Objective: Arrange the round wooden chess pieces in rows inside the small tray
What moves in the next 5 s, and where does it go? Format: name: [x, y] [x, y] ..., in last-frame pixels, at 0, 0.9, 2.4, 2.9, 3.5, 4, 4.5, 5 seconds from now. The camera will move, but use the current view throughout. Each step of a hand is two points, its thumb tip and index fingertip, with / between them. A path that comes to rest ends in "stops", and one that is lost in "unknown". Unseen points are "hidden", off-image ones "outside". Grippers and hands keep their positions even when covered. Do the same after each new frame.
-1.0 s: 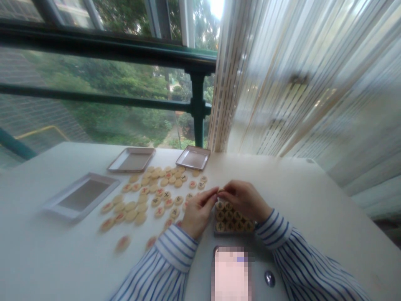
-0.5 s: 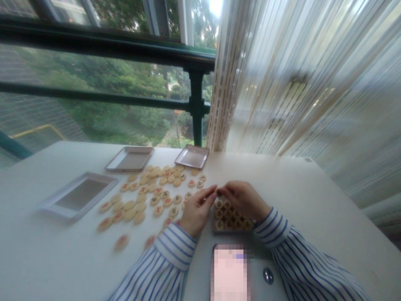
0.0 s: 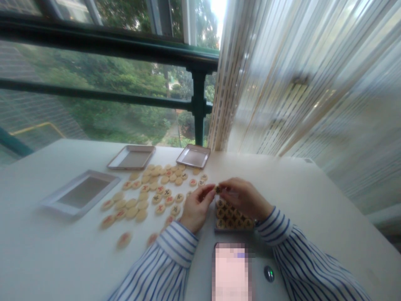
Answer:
right hand: [222, 196]/[219, 188] [223, 197]/[221, 190] [225, 197]/[227, 198] [228, 198]/[226, 201] [226, 200]/[223, 201] [224, 196]/[227, 199] stops

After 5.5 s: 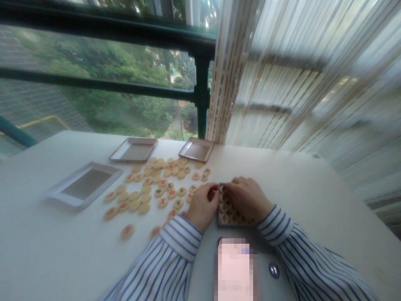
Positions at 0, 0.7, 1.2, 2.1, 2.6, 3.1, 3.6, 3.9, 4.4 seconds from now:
left hand: [219, 193]/[219, 187] [219, 193]/[220, 187] [220, 193]/[220, 186] [220, 200]/[219, 193] [221, 201]/[222, 193] [217, 203]/[218, 196] [163, 184]/[166, 176] [160, 183]/[165, 175] [166, 189]/[172, 182]
right hand: [229, 192]/[229, 192] [228, 193]/[226, 192] [233, 187]/[232, 187] [259, 201]/[255, 192] [257, 203]/[251, 195] [258, 200]/[253, 196] [244, 198]/[240, 195] [227, 193]/[224, 192] [195, 186]/[194, 186]

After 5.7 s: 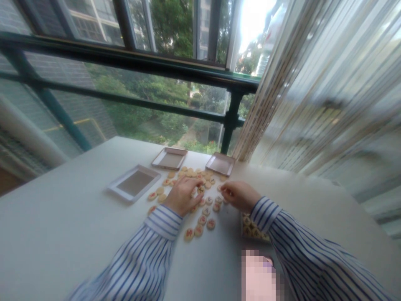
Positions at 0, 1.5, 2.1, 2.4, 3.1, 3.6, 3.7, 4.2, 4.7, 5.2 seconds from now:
round wooden chess piece with dark character: hidden [249, 205] [254, 202] [253, 203] [251, 207] [250, 208] [251, 208] [251, 207] [259, 203] [255, 203]
left hand: [201, 194]/[203, 184] [248, 210]/[252, 199] [252, 209]/[252, 196] [249, 209]/[249, 200] [250, 211]/[252, 207] [249, 211]/[248, 206] [250, 210]/[248, 205] [249, 211]/[248, 203] [247, 219]/[247, 207] [247, 219]/[246, 205]
right hand: [224, 194]/[222, 194] [258, 209]/[253, 208] [261, 207]/[255, 200] [257, 209]/[250, 199] [255, 209]/[252, 210] [256, 215]/[248, 207] [256, 216]/[248, 206] [257, 214]/[251, 206] [262, 208]/[258, 203] [258, 207]/[256, 204]

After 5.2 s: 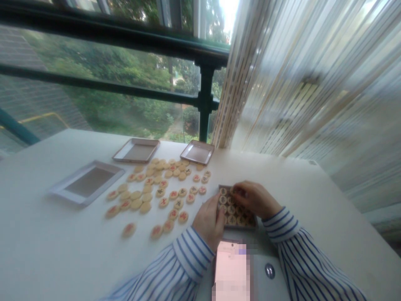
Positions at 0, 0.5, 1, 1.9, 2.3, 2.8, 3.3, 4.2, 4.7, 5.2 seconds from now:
left hand: [222, 209]/[222, 195] [222, 209]/[223, 194] [222, 208]/[223, 194] [222, 209]/[223, 194] [223, 210]/[223, 195] [223, 210]/[223, 195] [222, 208]/[221, 192] [185, 176]/[184, 166] [188, 174]/[188, 168] [189, 173]/[188, 167]
right hand: [235, 195]/[234, 192] [233, 194]/[233, 194] [233, 194]/[233, 195] [235, 195]/[234, 198] [235, 196]/[235, 199] [235, 196]/[235, 199] [239, 191]/[242, 196] [226, 177]/[223, 176] [202, 171]/[201, 172] [204, 170]/[201, 169]

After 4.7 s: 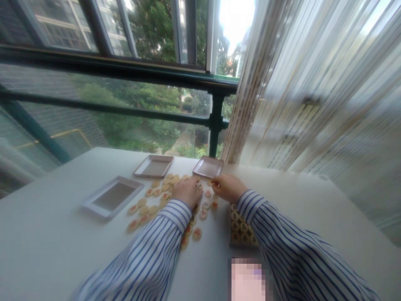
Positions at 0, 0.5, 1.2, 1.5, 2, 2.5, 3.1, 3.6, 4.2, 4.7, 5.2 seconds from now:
round wooden chess piece with dark character: [199, 184] [202, 185] [205, 185] [211, 187] [226, 195] [240, 205] [236, 209] [234, 211] [235, 213] [249, 217] [250, 218]
left hand: [201, 189]/[200, 183] [202, 188]/[200, 182] [206, 186]/[205, 178] [212, 189]/[211, 179] [228, 200]/[226, 188] [242, 210]/[241, 197] [237, 216]/[237, 204] [235, 215]/[232, 203] [236, 218]/[234, 205] [245, 226]/[248, 214] [247, 226]/[246, 216]
right hand: [215, 186]/[213, 187] [216, 186]/[213, 184] [220, 187]/[218, 186] [226, 189]/[223, 187] [246, 197]/[239, 193] [258, 209]/[252, 205] [266, 211]/[260, 207] [267, 211]/[261, 205] [265, 213]/[257, 206] [256, 219]/[250, 217] [257, 220]/[251, 218]

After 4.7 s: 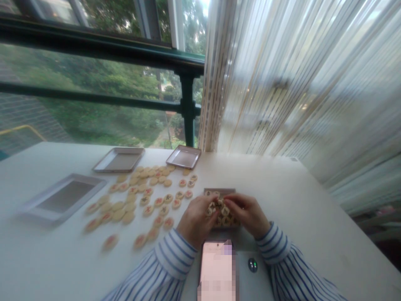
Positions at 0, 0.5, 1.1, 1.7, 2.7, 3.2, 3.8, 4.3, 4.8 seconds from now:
round wooden chess piece with dark character: [220, 201] [221, 203] [221, 203] [219, 203] [221, 204] [230, 192] [224, 194] stops
left hand: [216, 211]/[219, 199] [217, 210]/[216, 201] [220, 213]/[219, 200] [218, 210]/[220, 197] [216, 207]/[220, 199] [203, 198]/[205, 192] stops
right hand: [226, 203]/[222, 202] [226, 204]/[222, 202] [225, 204]/[221, 199] [224, 208]/[221, 201] [221, 213]/[217, 199] [229, 198]/[227, 191] [225, 195]/[226, 194] stops

